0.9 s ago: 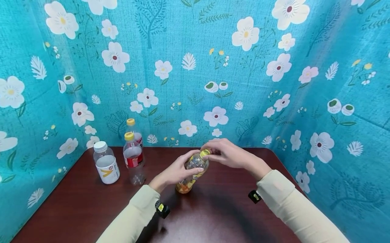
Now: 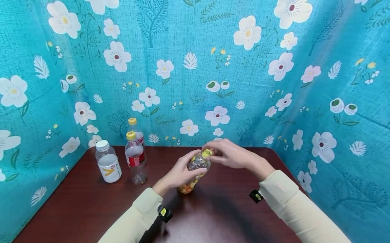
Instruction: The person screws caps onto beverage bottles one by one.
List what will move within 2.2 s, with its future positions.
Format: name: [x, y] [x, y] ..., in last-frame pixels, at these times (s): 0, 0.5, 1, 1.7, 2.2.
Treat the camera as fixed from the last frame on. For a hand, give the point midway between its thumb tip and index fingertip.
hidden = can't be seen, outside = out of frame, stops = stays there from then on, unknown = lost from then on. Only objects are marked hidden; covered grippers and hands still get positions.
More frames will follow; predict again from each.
clear bottle with yellow-orange label: [194, 173] [194, 172] [193, 172] [192, 171] [177, 153]
yellow bottle cap: [207, 154] [207, 153] [205, 152] [203, 149] [179, 131]
left hand: [207, 160] [210, 160] [207, 159] [205, 157] [183, 138]

